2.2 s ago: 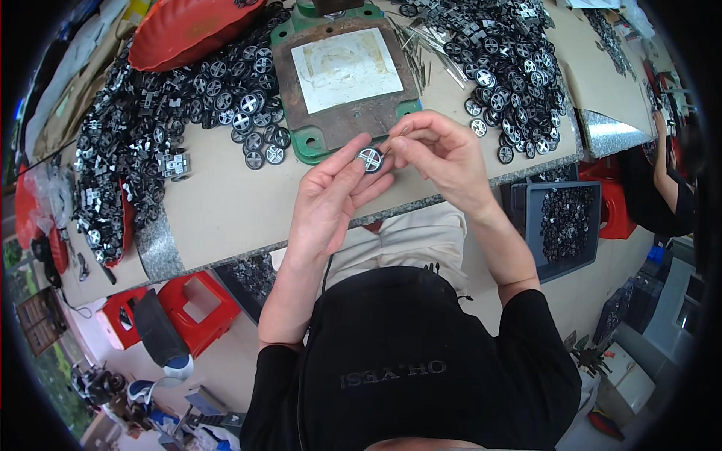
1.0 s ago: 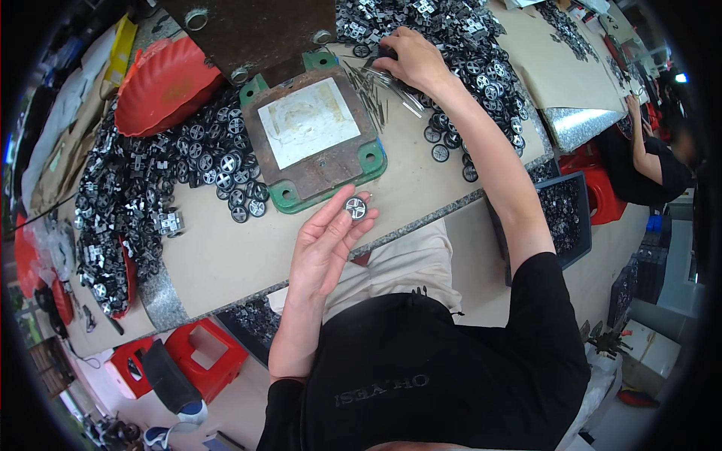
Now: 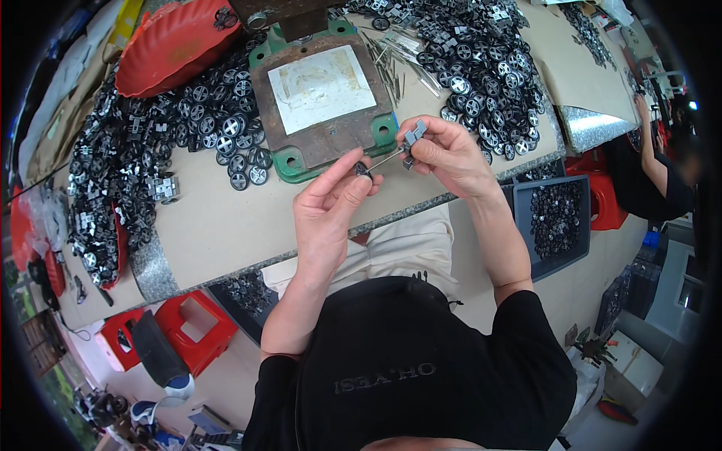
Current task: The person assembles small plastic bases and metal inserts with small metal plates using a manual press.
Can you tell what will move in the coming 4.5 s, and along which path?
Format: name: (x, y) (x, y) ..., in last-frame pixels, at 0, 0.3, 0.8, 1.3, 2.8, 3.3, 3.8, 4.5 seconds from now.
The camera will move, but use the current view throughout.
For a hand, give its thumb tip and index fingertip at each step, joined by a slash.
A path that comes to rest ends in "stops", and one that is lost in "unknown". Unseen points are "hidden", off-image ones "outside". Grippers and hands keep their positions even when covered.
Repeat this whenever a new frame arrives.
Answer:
thin metal axle: (384, 160) (381, 159) (381, 161) (380, 163) (377, 172) (384, 172) (400, 160) (388, 169)
small grey gearbox: (413, 141) (413, 139) (413, 141) (413, 142) (399, 154) (385, 166) (384, 164) (374, 175)
black and silver toy wheel: (455, 134) (455, 134) (455, 134) (455, 134) (455, 134) (455, 134) (455, 134) (433, 139)
left hand: (364, 181)/(357, 150) (363, 180)/(356, 149) (362, 182)/(356, 153) (366, 186)/(357, 157) (364, 190)/(358, 162) (367, 183)/(363, 158) (373, 183)/(373, 156) (354, 185)/(365, 170)
right hand: (414, 143)/(400, 137) (412, 144)/(400, 134) (413, 149)/(401, 133) (413, 149)/(401, 135) (409, 167)/(394, 115) (402, 175)/(382, 133) (403, 169)/(396, 149) (444, 150)/(440, 135)

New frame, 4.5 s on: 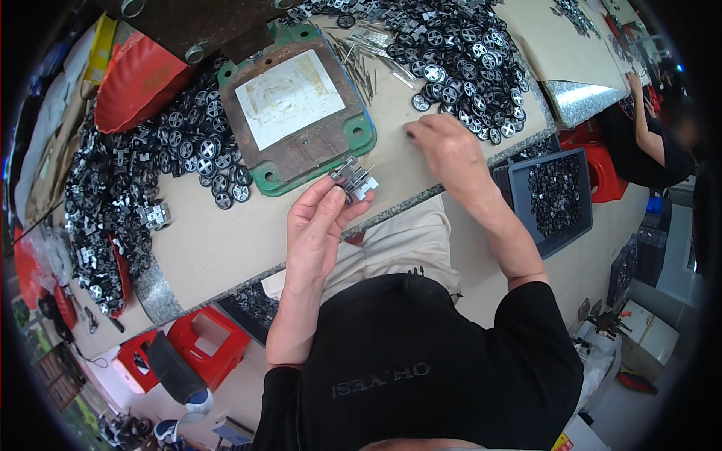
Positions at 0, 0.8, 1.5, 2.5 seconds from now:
black and silver toy wheel: (342, 189) (342, 185) (342, 182) (288, 94)
small grey gearbox: (353, 179) (360, 181) (356, 170) (277, 89)
black and silver toy wheel: (412, 133) (388, 163) (379, 152) (274, 78)
left hand: (334, 192)/(344, 175) (342, 194)/(351, 174) (347, 191)/(346, 165) (277, 96)/(264, 87)
right hand: (425, 143)/(419, 128) (397, 177)/(375, 149) (382, 174)/(368, 152) (402, 111)/(387, 74)

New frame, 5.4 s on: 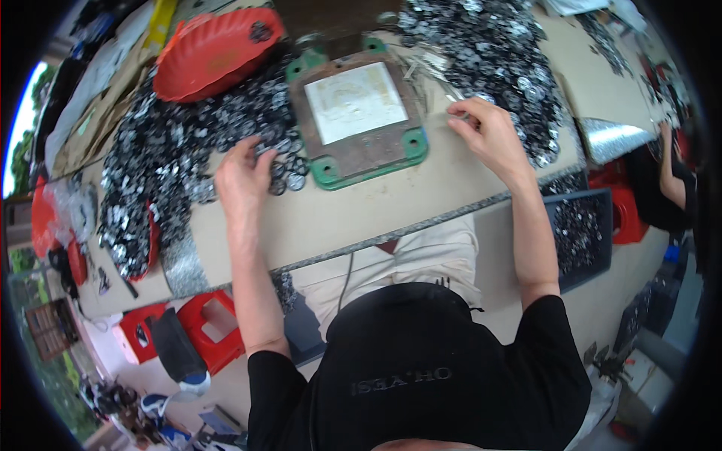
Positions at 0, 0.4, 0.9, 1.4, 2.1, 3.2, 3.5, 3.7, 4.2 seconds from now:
black and silver toy wheel: hidden (259, 166) (331, 193) (350, 194) (377, 176) (388, 179) (389, 179) (386, 178) (385, 185)
thin metal axle: hidden hidden hidden hidden (387, 165) (397, 176) stops
left hand: (271, 153)/(255, 142) (258, 166)/(258, 150) (321, 196)/(322, 154) (339, 194)/(343, 168) (371, 177)/(367, 154) (384, 189)/(381, 161) (383, 188)/(380, 162) (378, 184)/(380, 159) (375, 187)/(379, 164)
right hand: (459, 121)/(457, 112) (443, 91)/(445, 92) (446, 98)/(449, 95) (446, 100)/(448, 95) (404, 168)/(397, 154) (413, 178)/(410, 170) (409, 180)/(409, 168) (414, 178)/(408, 156) (454, 49)/(466, 40)

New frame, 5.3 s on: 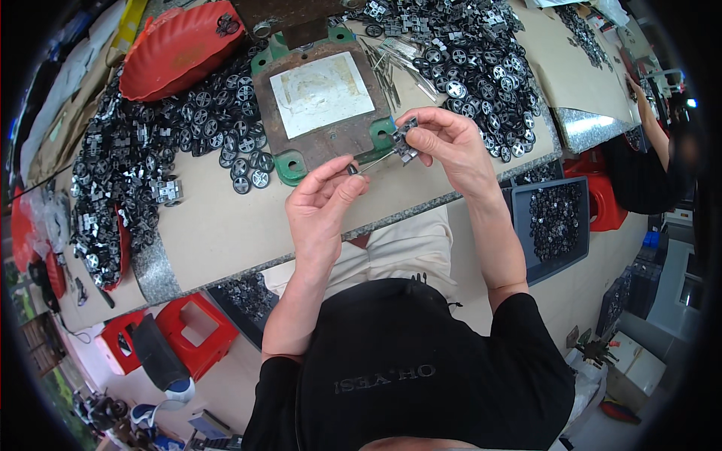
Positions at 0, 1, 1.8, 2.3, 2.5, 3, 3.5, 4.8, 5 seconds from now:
small grey gearbox: (405, 141) (411, 137) (411, 143) (411, 143) (414, 150) (418, 160) (407, 152) (396, 146) (386, 154)
right hand: (410, 133)/(399, 123) (419, 134)/(409, 118) (417, 141)/(408, 122) (417, 143)/(407, 123) (416, 148)/(410, 131) (417, 158)/(413, 143) (411, 152)/(405, 140) (405, 159)/(402, 125) (400, 164)/(394, 132)

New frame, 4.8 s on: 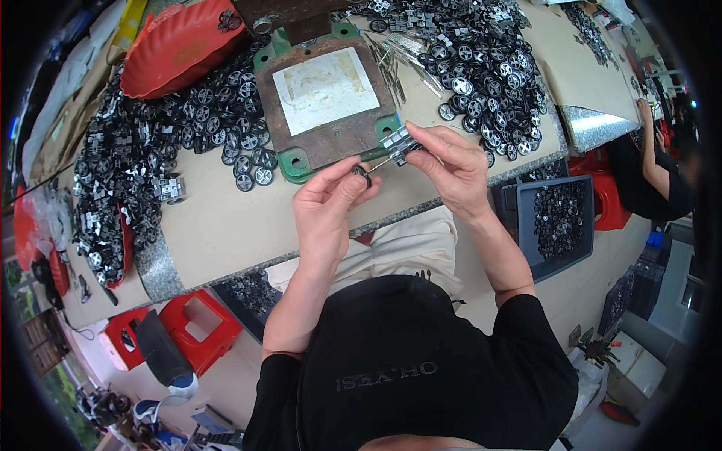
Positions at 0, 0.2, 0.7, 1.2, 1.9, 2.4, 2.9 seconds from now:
thin metal axle: (378, 166) (373, 169) (374, 168) (385, 168) (399, 168) stops
small grey gearbox: (399, 144) (390, 151) (383, 157) (377, 166) (387, 175) stops
black and silver toy wheel: (487, 159) (487, 159) (487, 159) (487, 159) (457, 151) (417, 152) (409, 158)
left hand: (361, 182)/(356, 160) (363, 185)/(352, 160) (362, 179)/(357, 158) (356, 178)/(362, 159) (369, 184)/(375, 158) (371, 187)/(369, 158) (373, 189)/(368, 158)
right hand: (409, 157)/(406, 123) (404, 162)/(398, 130) (393, 170)/(391, 140) (401, 178)/(396, 148) (454, 159)/(458, 144) (424, 159)/(415, 142) (416, 175)/(412, 153)

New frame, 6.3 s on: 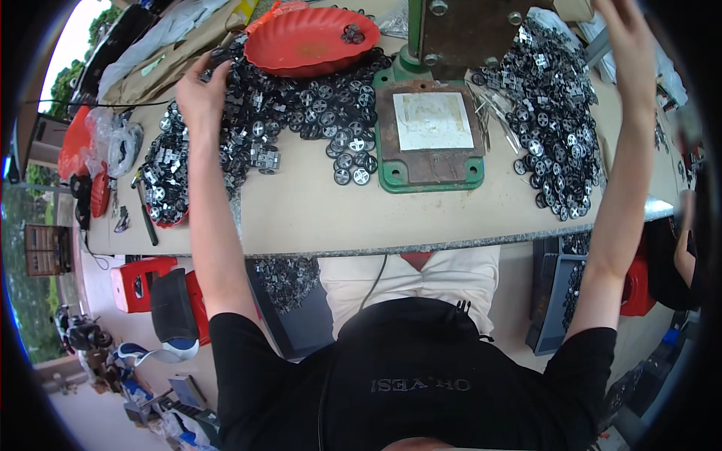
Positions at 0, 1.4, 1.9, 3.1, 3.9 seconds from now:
black and silver toy wheel: (342, 177) (410, 208) (423, 208) (443, 210) (443, 208)
black and silver toy wheel: (520, 167) (491, 179) stops
thin metal axle: hidden hidden (493, 144) (455, 207) (455, 205)
left hand: (224, 64)/(208, 56) (403, 213)/(409, 190) (414, 212)/(422, 189) (435, 211)/(447, 194) (433, 208)/(445, 192)

